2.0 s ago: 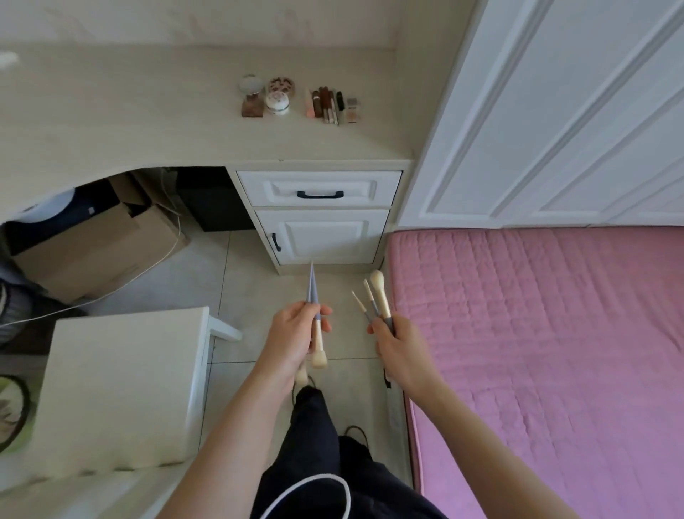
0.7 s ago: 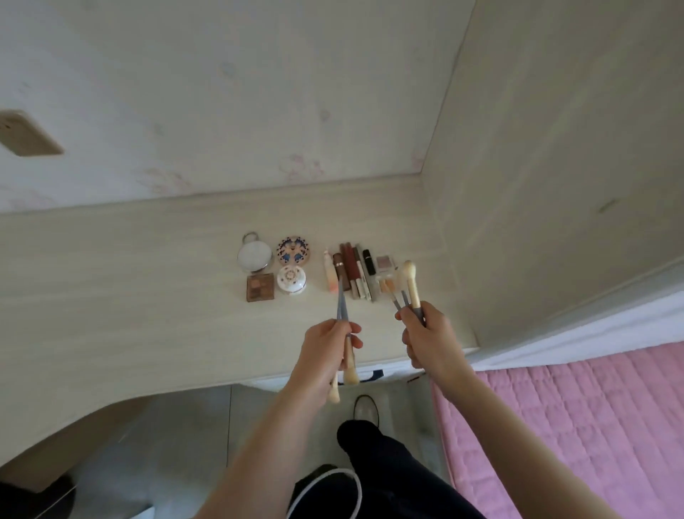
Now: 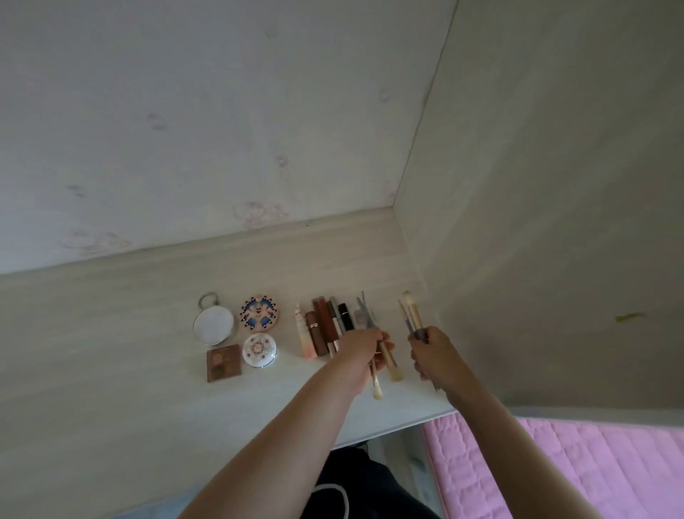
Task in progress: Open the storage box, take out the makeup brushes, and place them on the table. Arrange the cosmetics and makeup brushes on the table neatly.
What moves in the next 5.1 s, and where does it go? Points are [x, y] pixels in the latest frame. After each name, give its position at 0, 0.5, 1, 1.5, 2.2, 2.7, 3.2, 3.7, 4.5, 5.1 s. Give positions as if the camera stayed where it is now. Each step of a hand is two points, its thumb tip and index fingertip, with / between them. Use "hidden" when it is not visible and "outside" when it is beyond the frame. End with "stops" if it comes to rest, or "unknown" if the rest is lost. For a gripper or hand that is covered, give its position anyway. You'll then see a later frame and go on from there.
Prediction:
bunch of blue-handled makeup brushes: [377, 342] [396, 322] [390, 315] stops
bunch of one large and two thin makeup brushes: [417, 330] [422, 309] [421, 316] [416, 320] [427, 318] [427, 318] [427, 318] [427, 318] [427, 318] hidden
round silver compact with ring: [214, 324] [214, 324] [214, 324] [214, 324] [214, 324] [214, 324] [214, 324] [213, 324] [150, 335] [10, 384]
left hand: [377, 337]/[388, 339] [395, 321]/[396, 323] [386, 330]/[387, 329] [394, 329]/[395, 327] [294, 335]/[299, 320] [175, 353]/[186, 340] [184, 337]/[185, 325] [203, 335]/[200, 322] [139, 334]/[136, 326] outside/[5, 371]
right hand: [411, 335]/[409, 340] [420, 324]/[417, 321] [420, 322]/[417, 323] [419, 325]/[422, 318] [369, 330]/[372, 316] [264, 349]/[269, 329] [218, 335]/[239, 311] [216, 329]/[236, 312] [162, 326]/[171, 315] [27, 377]/[40, 370]

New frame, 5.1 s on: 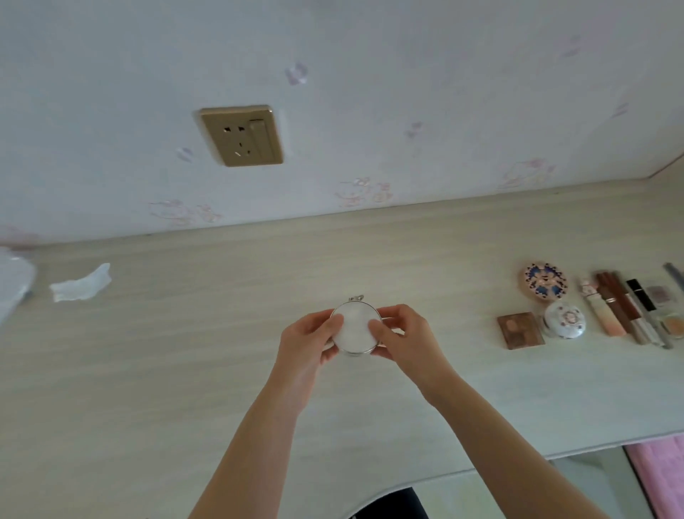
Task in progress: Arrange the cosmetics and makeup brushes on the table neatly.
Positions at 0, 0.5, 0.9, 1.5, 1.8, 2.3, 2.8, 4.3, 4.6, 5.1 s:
round silver compact with ring: [356, 327] [332, 322] [320, 347] [315, 410] [311, 410] [315, 412] [315, 422] [314, 359] [318, 362] [331, 370]
left hand: [341, 318]/[345, 314] [317, 313]/[322, 305] [305, 342]/[313, 326] [294, 411]/[316, 400] [313, 425]/[320, 388] [315, 448]/[316, 396] [317, 452]/[312, 394] [320, 385]/[301, 335] [329, 394]/[309, 345] [342, 403]/[317, 338]
right hand: [372, 322]/[373, 316] [343, 316]/[338, 298] [333, 340]/[324, 319] [311, 427]/[327, 399] [314, 423]/[326, 418] [313, 434]/[310, 374] [313, 452]/[287, 386] [324, 362]/[295, 337] [328, 338]/[306, 335] [335, 344]/[317, 342]

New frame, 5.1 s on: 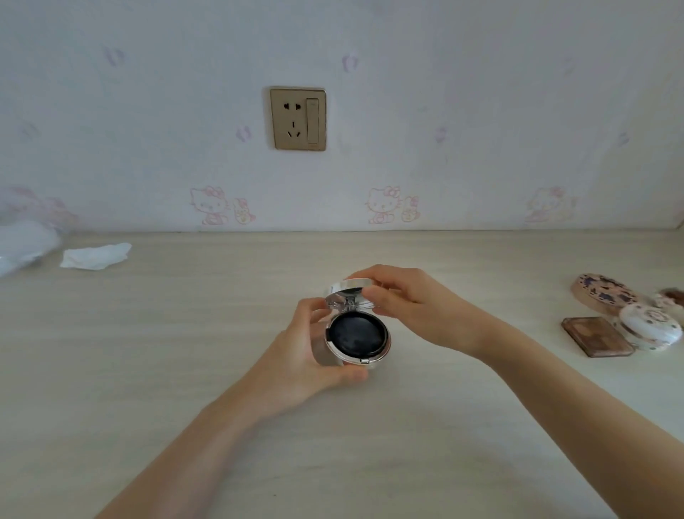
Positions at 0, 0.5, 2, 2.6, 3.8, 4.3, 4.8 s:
round silver compact with ring: [357, 331] [360, 359] [353, 353] [351, 347] [304, 257] stops
left hand: [369, 378]/[340, 302] [373, 409]/[318, 293] [362, 385]/[337, 344] [349, 376]/[336, 328] [299, 272]/[293, 260] [295, 277]/[284, 262] [421, 306]/[421, 285]
right hand: [365, 286]/[343, 286] [366, 317]/[344, 312] [371, 358]/[385, 301] [363, 366]/[377, 305] [312, 268]/[325, 232] [316, 276]/[335, 238] [485, 307]/[487, 267]

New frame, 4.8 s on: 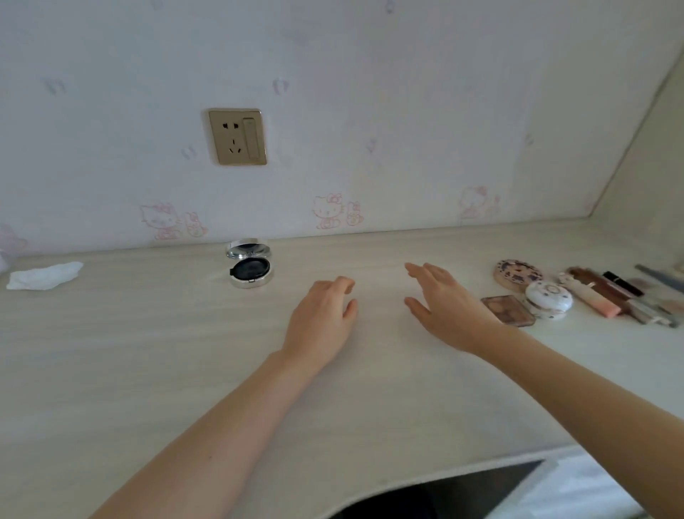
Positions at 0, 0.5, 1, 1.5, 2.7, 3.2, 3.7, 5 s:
pink compact with blue patterned lid: [518, 274] [518, 274] [509, 269] [511, 266] [335, 313] [316, 318] [309, 320] [326, 339]
left hand: [351, 297]/[352, 279] [473, 278]/[473, 272] [513, 272]/[483, 281] [505, 276]/[490, 256] [319, 313]/[336, 315] [312, 333]/[307, 304] [308, 340]/[308, 300] [328, 361]/[321, 330]
right hand: [407, 294]/[409, 259] [528, 266]/[527, 253] [514, 263]/[541, 273] [517, 257]/[531, 247] [344, 332]/[340, 303] [305, 344]/[313, 300] [311, 341]/[296, 283] [330, 308]/[312, 306]

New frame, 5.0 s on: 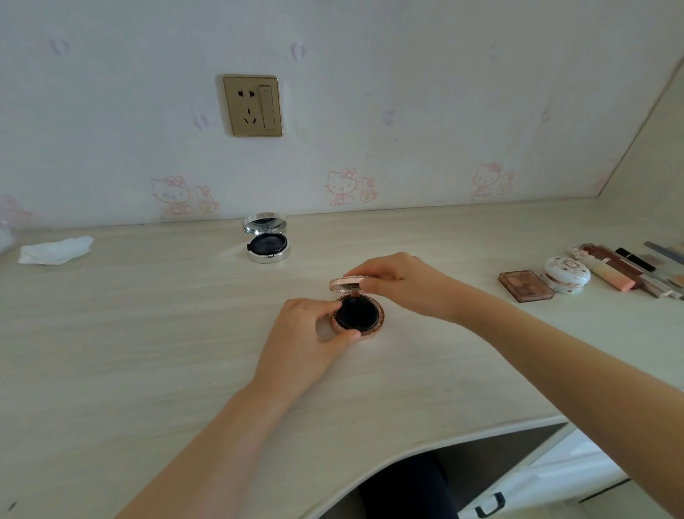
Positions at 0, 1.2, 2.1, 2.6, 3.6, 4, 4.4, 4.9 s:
pink compact with blue patterned lid: [357, 310] [356, 308] [340, 269] [322, 246] [318, 238] stops
left hand: [358, 332]/[350, 302] [376, 337]/[355, 308] [346, 283]/[333, 267] [322, 262]/[325, 249] [329, 265]/[337, 239] [434, 280]/[441, 256] [529, 276]/[526, 262] [566, 261]/[531, 275]
right hand: [361, 280]/[342, 279] [381, 310]/[390, 279] [350, 283]/[347, 273] [332, 257]/[332, 247] [366, 259]/[362, 237] [484, 280]/[476, 255] [588, 273]/[584, 253] [588, 265]/[586, 286]

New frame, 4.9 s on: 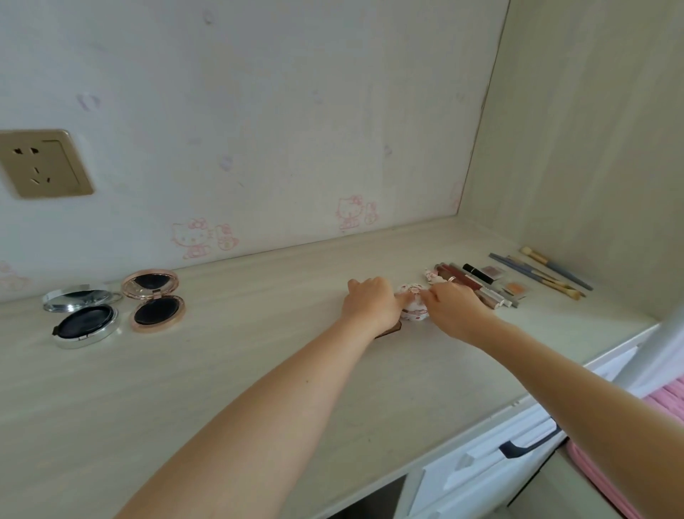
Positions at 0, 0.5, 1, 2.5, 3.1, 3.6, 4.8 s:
ornate white round compact: [414, 303] [421, 295] [393, 282] [135, 387] [121, 400] [130, 399] [143, 413]
left hand: [410, 289]/[386, 306] [413, 291]/[404, 306] [389, 275]/[382, 268] [127, 410]/[128, 364] [131, 420]/[129, 367] [135, 422]/[128, 369] [162, 445]/[148, 411]
right hand: [429, 289]/[433, 309] [426, 293]/[434, 294] [406, 280]/[404, 267] [165, 371]/[151, 378] [107, 421]/[125, 364] [124, 408]/[131, 368] [143, 395]/[139, 377]

